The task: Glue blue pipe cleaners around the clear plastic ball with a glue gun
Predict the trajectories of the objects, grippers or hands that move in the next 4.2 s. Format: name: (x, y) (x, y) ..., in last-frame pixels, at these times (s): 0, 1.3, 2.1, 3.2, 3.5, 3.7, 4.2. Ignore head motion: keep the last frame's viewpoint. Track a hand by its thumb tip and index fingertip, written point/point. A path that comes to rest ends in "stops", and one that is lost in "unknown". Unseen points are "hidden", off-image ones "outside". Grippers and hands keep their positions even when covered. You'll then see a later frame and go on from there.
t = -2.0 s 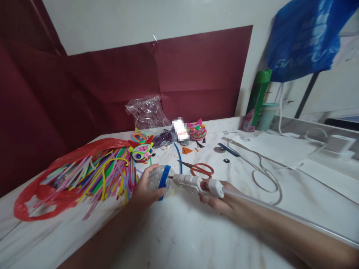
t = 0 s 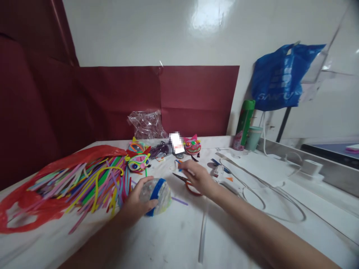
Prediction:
clear plastic ball with blue band: (156, 197) (162, 203) stops
blue pipe cleaner: (179, 166) (204, 185) (198, 184) (188, 181) stops
left hand: (156, 199)/(153, 179) (165, 210)/(163, 185) (162, 210)/(161, 186) (162, 213)/(161, 188) stops
right hand: (183, 171)/(176, 173) (173, 199)/(173, 205) (174, 197)/(172, 198) (176, 202)/(170, 200) stops

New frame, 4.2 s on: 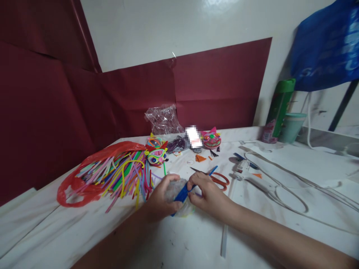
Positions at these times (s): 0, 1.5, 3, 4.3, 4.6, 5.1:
clear plastic ball with blue band: (180, 197) (177, 190) (175, 189) (177, 193) (177, 193) (176, 190)
blue pipe cleaner: (204, 176) (192, 166) (185, 166) (207, 184) stops
left hand: (180, 204)/(179, 179) (174, 187)/(171, 174) (176, 186)/(171, 174) (178, 201)/(176, 178) (180, 198)/(176, 180) (178, 198)/(174, 175)
right hand: (194, 194)/(189, 192) (193, 183)/(189, 182) (188, 198)/(185, 187) (189, 190)/(188, 191) stops

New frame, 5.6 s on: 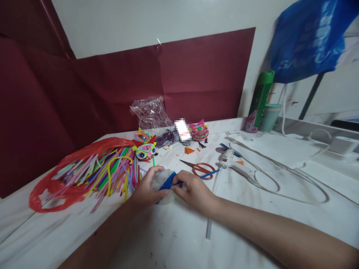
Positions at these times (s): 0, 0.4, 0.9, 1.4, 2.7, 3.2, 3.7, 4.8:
blue pipe cleaner: (196, 178) (195, 177) (195, 177) (193, 177) (191, 178) (191, 179) (188, 179) (187, 169)
right hand: (175, 187)/(173, 187) (176, 184)/(174, 184) (175, 188)/(174, 187) (176, 185)/(175, 185) (176, 185)/(176, 185) (174, 189)/(174, 189) (175, 187)/(174, 187) (179, 170)/(178, 169)

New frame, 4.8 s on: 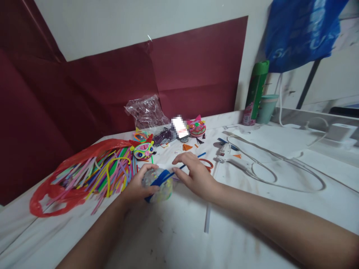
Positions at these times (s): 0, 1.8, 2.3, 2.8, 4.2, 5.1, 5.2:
white hot glue gun: (227, 153) (225, 151) (209, 150) (191, 179) stops
blue pipe cleaner: (182, 167) (166, 150) (164, 148) (168, 152) (169, 153) (172, 152) (175, 153)
left hand: (159, 187)/(157, 169) (155, 173)/(151, 164) (154, 174)/(151, 165) (158, 179)/(154, 167) (160, 182)/(155, 166) stops
right hand: (175, 168)/(173, 167) (231, 161)/(228, 159) (209, 158)/(205, 160) (196, 189)/(196, 193) (197, 192)/(198, 195) stops

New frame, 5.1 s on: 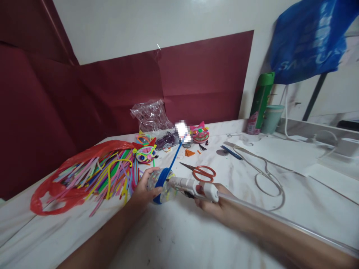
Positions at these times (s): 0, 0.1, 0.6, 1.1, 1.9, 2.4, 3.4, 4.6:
white hot glue gun: (194, 188) (194, 187) (195, 184) (195, 186) (195, 183) (196, 181) (196, 183) (197, 176)
right hand: (201, 201)/(203, 205) (201, 199)/(203, 203) (202, 198)/(202, 203) (202, 200)/(203, 204) (202, 197)/(202, 203) (203, 195)/(202, 201) (202, 196)/(203, 204) (202, 190)/(203, 199)

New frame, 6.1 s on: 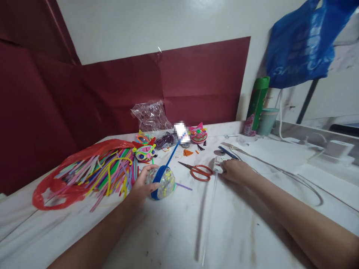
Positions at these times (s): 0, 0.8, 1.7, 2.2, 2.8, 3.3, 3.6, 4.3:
clear plastic ball with blue band: (160, 182) (167, 188) (169, 191) stops
blue pipe cleaner: (172, 154) (191, 174) (197, 183) (196, 184) (189, 189) stops
left hand: (158, 184)/(155, 168) (168, 197)/(166, 174) (169, 196)/(168, 175) (172, 200)/(170, 177) (173, 197)/(170, 180) (173, 203)/(171, 178) stops
right hand: (223, 172)/(224, 172) (181, 188)/(178, 184) (179, 191)/(180, 192) (181, 192)/(181, 192) (181, 195)/(181, 194) (182, 195)/(183, 194) (181, 197)/(182, 196) (183, 194)/(184, 195)

